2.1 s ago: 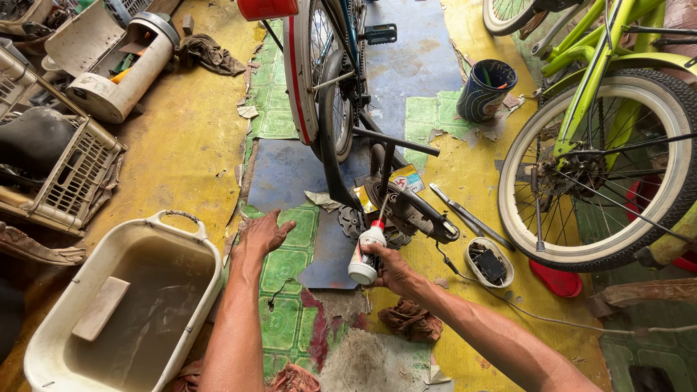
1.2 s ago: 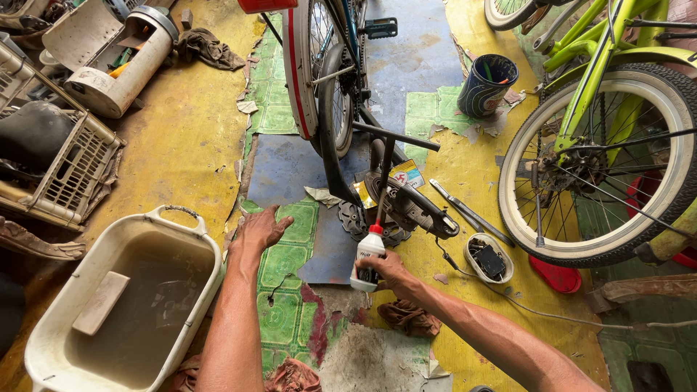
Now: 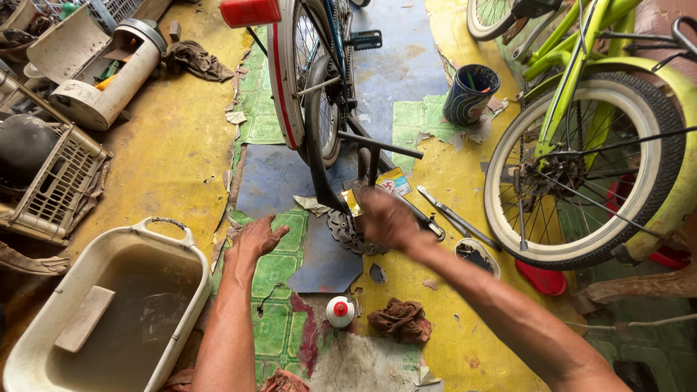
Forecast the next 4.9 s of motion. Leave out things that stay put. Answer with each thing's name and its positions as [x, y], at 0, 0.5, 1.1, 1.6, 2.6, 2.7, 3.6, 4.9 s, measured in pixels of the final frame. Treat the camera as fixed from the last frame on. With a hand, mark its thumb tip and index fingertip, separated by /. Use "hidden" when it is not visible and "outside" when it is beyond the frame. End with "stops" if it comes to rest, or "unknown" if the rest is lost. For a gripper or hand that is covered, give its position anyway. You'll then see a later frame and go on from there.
left hand: [290, 227]/[274, 214] [270, 232]/[252, 223] [265, 237]/[247, 228] stops
right hand: [376, 214]/[372, 214] [394, 164]/[395, 144] [390, 175]/[394, 141] [390, 176]/[394, 140] stops

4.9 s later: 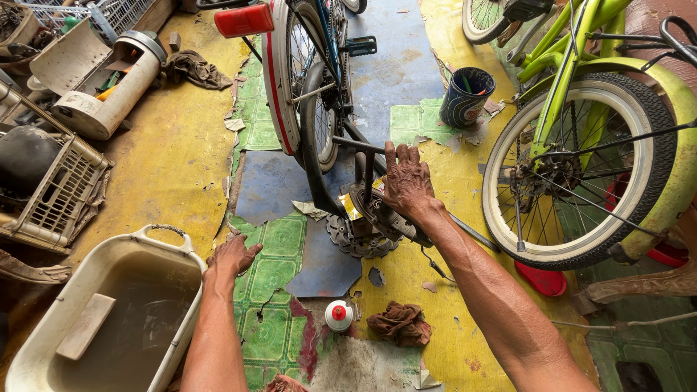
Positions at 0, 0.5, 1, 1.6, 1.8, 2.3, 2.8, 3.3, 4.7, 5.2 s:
left hand: [264, 244]/[247, 233] [322, 167]/[311, 147] [349, 191]/[335, 147] [357, 192]/[348, 151] [355, 186]/[342, 145] [355, 191]/[340, 151] [357, 188]/[342, 147] [356, 189]/[343, 148] stops

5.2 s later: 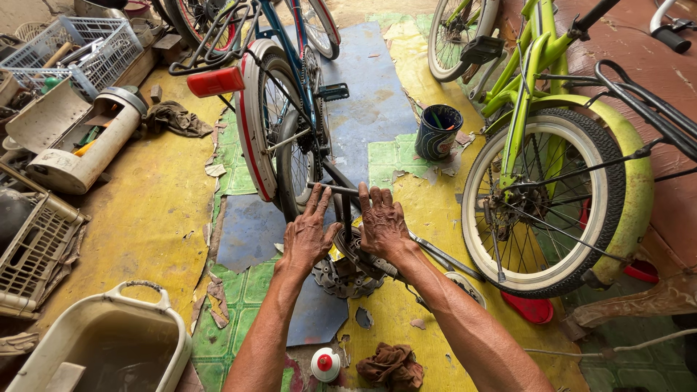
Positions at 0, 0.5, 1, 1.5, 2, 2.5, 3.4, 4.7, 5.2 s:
left hand: [339, 227]/[326, 187] [339, 227]/[326, 187] [338, 227]/[326, 187] [338, 227]/[326, 187] [338, 229]/[326, 187] [333, 229]/[321, 188] [330, 236]/[323, 185] stops

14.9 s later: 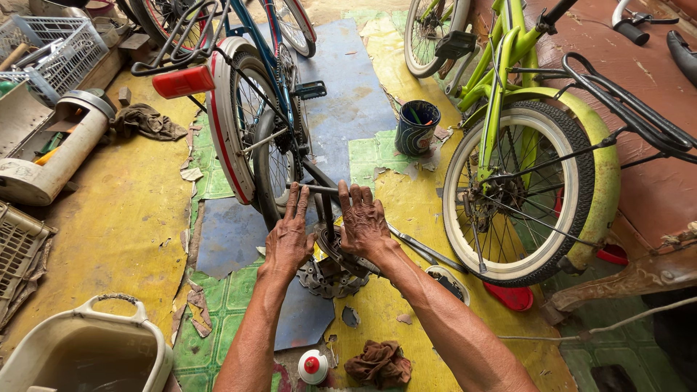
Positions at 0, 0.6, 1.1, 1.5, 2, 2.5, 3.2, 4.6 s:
left hand: [309, 239]/[303, 186] [306, 238]/[295, 185] [412, 265]/[405, 229] outside outside outside outside outside
right hand: [349, 231]/[344, 182] [344, 230]/[341, 181] [335, 222]/[336, 187] [338, 232]/[340, 181] stops

